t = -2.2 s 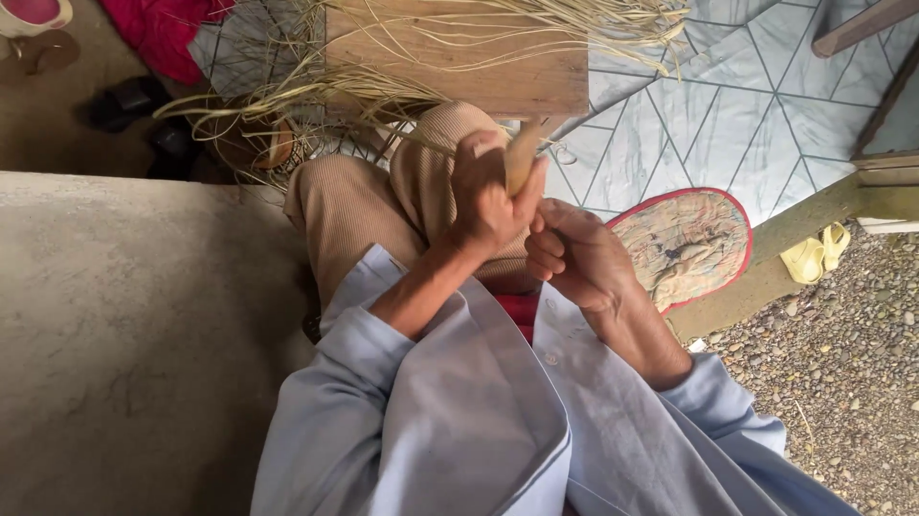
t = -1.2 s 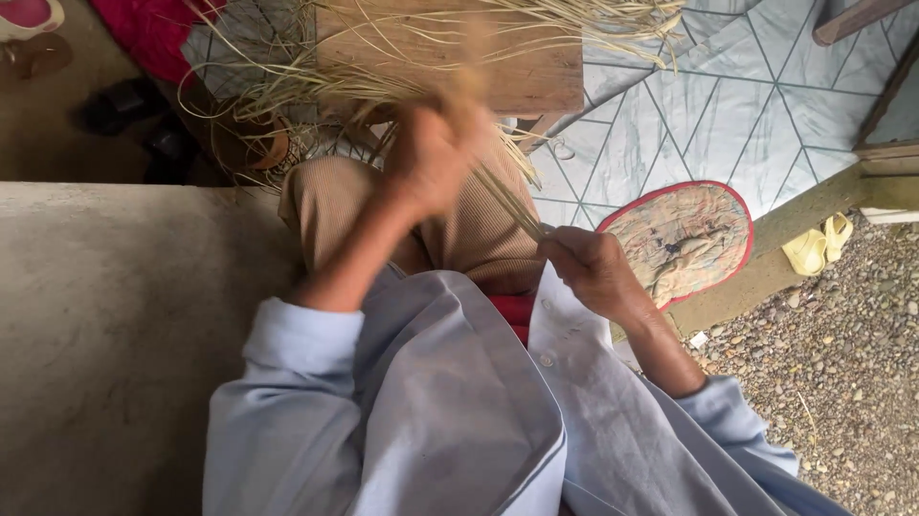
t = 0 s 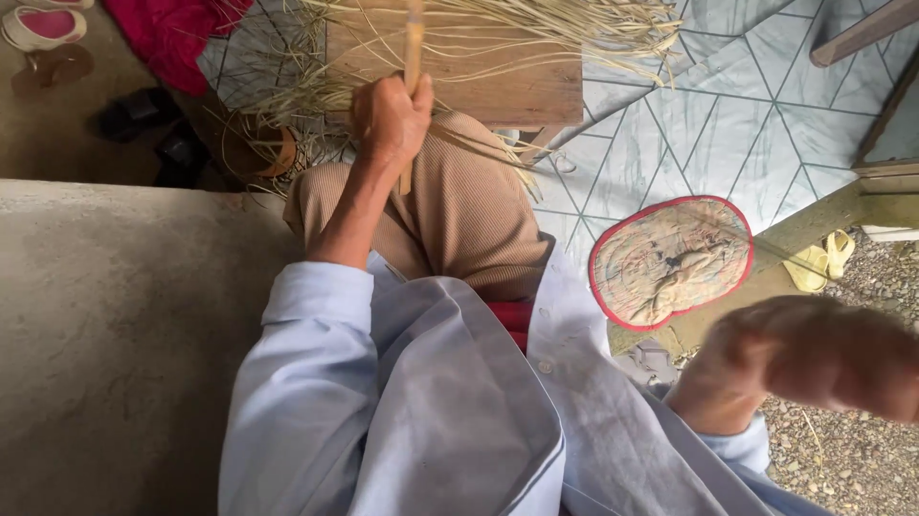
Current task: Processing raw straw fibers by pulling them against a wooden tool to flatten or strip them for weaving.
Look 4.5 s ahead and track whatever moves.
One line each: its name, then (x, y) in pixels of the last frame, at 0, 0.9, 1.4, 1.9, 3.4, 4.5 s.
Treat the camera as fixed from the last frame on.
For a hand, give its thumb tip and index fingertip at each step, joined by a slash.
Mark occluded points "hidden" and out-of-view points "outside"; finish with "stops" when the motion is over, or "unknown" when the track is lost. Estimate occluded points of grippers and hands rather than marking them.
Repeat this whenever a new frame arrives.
flat bamboo scraping stick: (411, 86) (524, 153) (426, 81) (463, 91) (453, 175) (373, 46)
small bunch of straw strands: (459, 139) (423, 149) (485, 178) (491, 194) (519, 159) (474, 186)
left hand: (426, 80)/(419, 108) (534, 154)/(520, 152) (430, 81)/(421, 102) (469, 106)/(454, 137) (486, 167)/(465, 152) (395, 36)/(387, 67)
right hand: (793, 366)/(782, 340) (512, 197)/(515, 221) (563, 253)/(559, 275) (537, 234)/(530, 255) (565, 209)/(556, 220) (563, 273)/(559, 290)

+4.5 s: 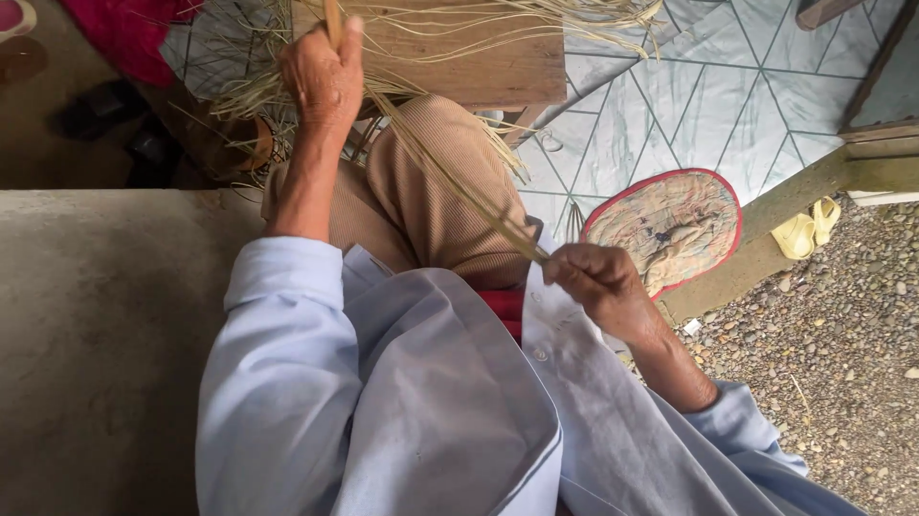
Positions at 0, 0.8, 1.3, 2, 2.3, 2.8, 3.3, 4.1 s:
flat bamboo scraping stick: (336, 34) (473, 95) (375, 64) (422, 83) (328, 56) (571, 179) (422, 86) (518, 154)
small bunch of straw strands: (452, 179) (500, 197) (485, 169) (495, 185) (458, 185) (446, 159) (495, 198) (399, 158)
left hand: (359, 22)/(353, 56) (487, 117)/(466, 128) (402, 58)/(380, 63) (438, 66)/(447, 103) (344, 39)/(349, 68) (580, 192)/(550, 200) (442, 94)/(426, 114) (523, 164)/(499, 178)
right hand: (549, 267)/(546, 283) (543, 258)/(539, 279) (584, 233)/(568, 247) (532, 235)/(529, 259) (548, 268)/(543, 282) (541, 226)/(550, 252) (601, 283)/(592, 302) (499, 209)/(501, 215)

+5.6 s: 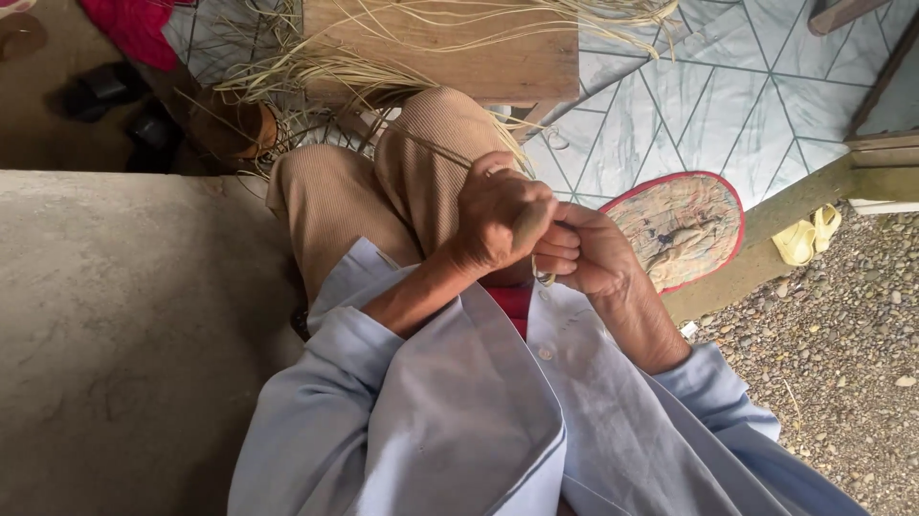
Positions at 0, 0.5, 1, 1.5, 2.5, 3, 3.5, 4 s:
flat bamboo scraping stick: (527, 229) (359, 60) (548, 190) (486, 119) (484, 121) (363, 58) (559, 187) (408, 93)
small bunch of straw strands: (438, 151) (472, 180) (438, 165) (508, 205) (521, 194) (473, 175) (450, 175) (497, 197)
left hand: (556, 200)/(551, 202) (375, 43)/(381, 70) (563, 195)/(534, 209) (492, 148)/(469, 160) (498, 118)/(493, 142) (389, 52)/(382, 84) (570, 199)/(539, 211) (422, 96)/(403, 119)
right hand: (552, 208)/(557, 222) (552, 265)/(549, 287) (529, 240)/(531, 250) (545, 249)/(545, 268) (546, 221)/(539, 233) (552, 254)/(547, 264) (538, 235)/(541, 257) (615, 264)/(596, 275)

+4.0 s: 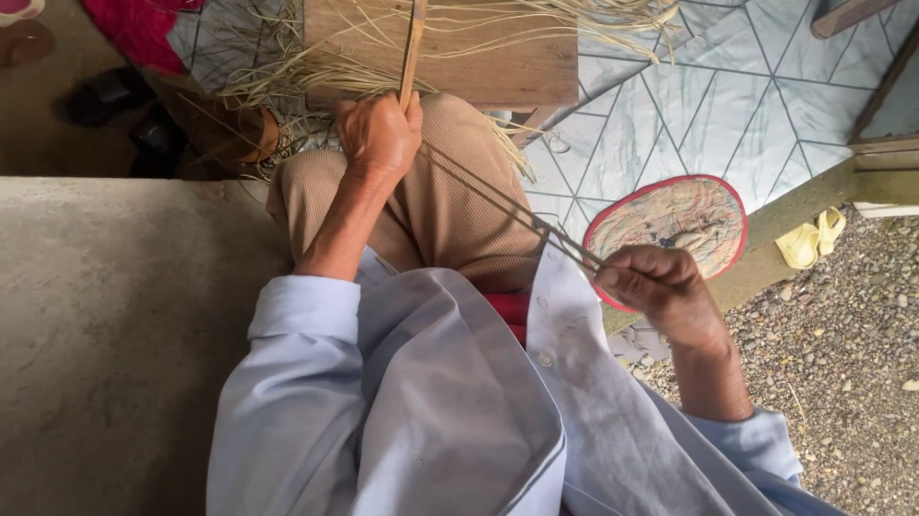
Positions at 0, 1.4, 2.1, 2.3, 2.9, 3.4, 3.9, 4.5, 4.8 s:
flat bamboo scraping stick: (406, 93) (451, 169) (453, 174) (449, 181) (432, 165) (431, 172) (421, 175) (380, 136) (358, 101)
small bunch of straw strands: (495, 198) (486, 167) (493, 170) (492, 169) (484, 165) (484, 159) (483, 158) (464, 169) (471, 171)
left hand: (421, 96)/(402, 120) (519, 193)/(506, 193) (500, 195)/(495, 214) (489, 192)/(490, 210) (476, 191)/(472, 196) (493, 196)/(491, 185) (481, 194)/(478, 185) (443, 143)/(430, 147) (412, 106)/(408, 112)
right hand: (614, 266)/(595, 276) (499, 212)/(496, 222) (501, 201)/(492, 214) (503, 199)/(493, 212) (498, 203)/(487, 216) (494, 195)/(486, 212) (485, 193)/(481, 219) (487, 208)/(482, 228) (513, 220)/(507, 236)

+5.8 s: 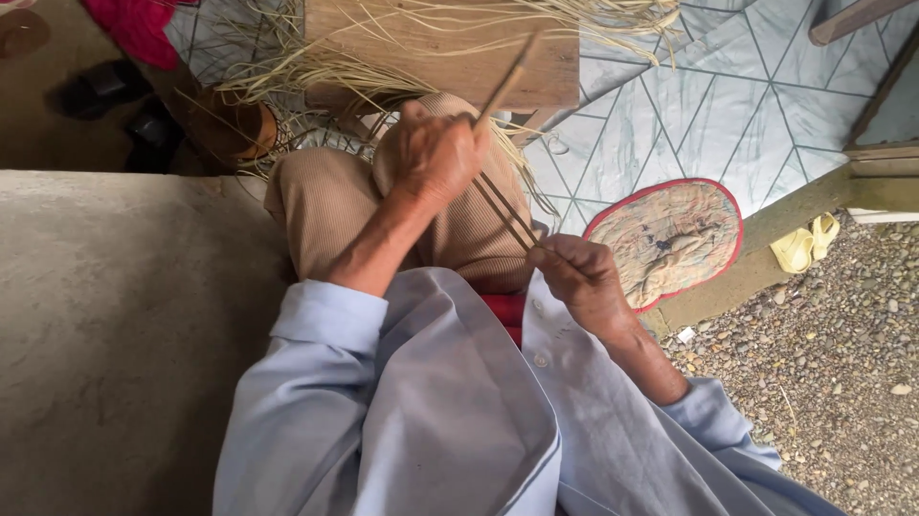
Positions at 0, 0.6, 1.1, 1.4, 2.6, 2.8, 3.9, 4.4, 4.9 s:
flat bamboo scraping stick: (482, 120) (430, 85) (495, 151) (365, 63) (380, 58) (462, 105) (554, 204) (444, 92) (555, 207)
small bunch of straw strands: (503, 208) (507, 189) (543, 205) (473, 190) (482, 192) (520, 193) (443, 165) (489, 203) (442, 168)
left hand: (490, 131)/(466, 149) (451, 98)/(438, 115) (516, 147)/(520, 145) (380, 46)/(389, 73) (403, 58)/(381, 81) (469, 108)/(464, 129) (564, 217)/(537, 230) (464, 104)/(442, 122) (566, 211)/(539, 229)
right hand: (535, 249)/(529, 271) (589, 252)/(577, 262) (553, 239)/(545, 248) (557, 286)/(550, 299) (597, 286)/(584, 297) (585, 249)/(574, 259) (532, 252)/(538, 269) (551, 270)/(545, 289) (533, 248)/(538, 270)

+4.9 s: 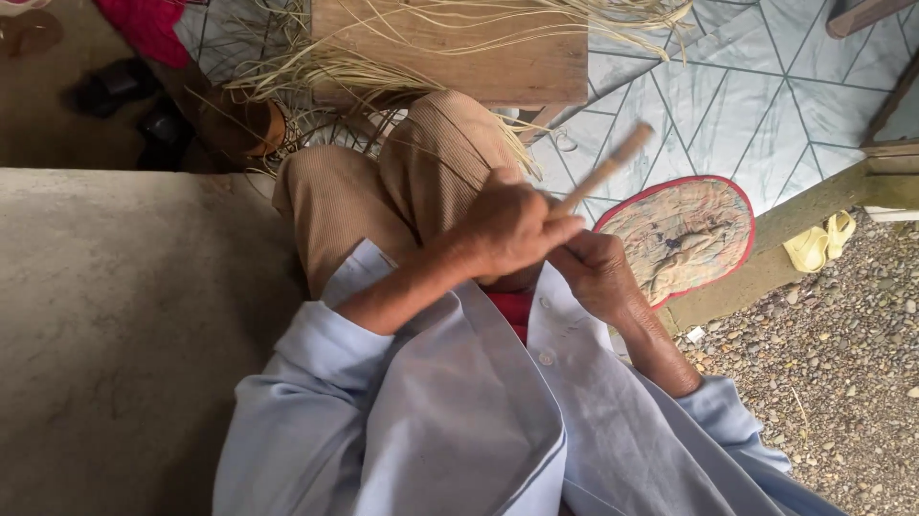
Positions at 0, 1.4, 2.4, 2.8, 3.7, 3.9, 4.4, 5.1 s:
flat bamboo scraping stick: (566, 205) (511, 129) (495, 203) (386, 80) (429, 86) (375, 72) (540, 164) (505, 192)
small bunch of straw strands: (452, 165) (511, 199) (423, 162) (488, 188) (488, 198) (501, 203) (430, 149) (542, 212)
left hand: (577, 209)/(549, 227) (511, 141)/(493, 156) (532, 186)/(532, 188) (408, 68)/(414, 95) (427, 93)/(415, 119) (396, 60)/(393, 97) (545, 170)/(521, 181) (528, 194)/(522, 180)
right hand: (543, 247)/(548, 269) (522, 214)/(517, 240) (539, 219)/(539, 237) (535, 251)/(535, 274) (546, 254)/(544, 280) (553, 239)/(553, 259) (532, 224)/(534, 255) (556, 221)/(557, 235)

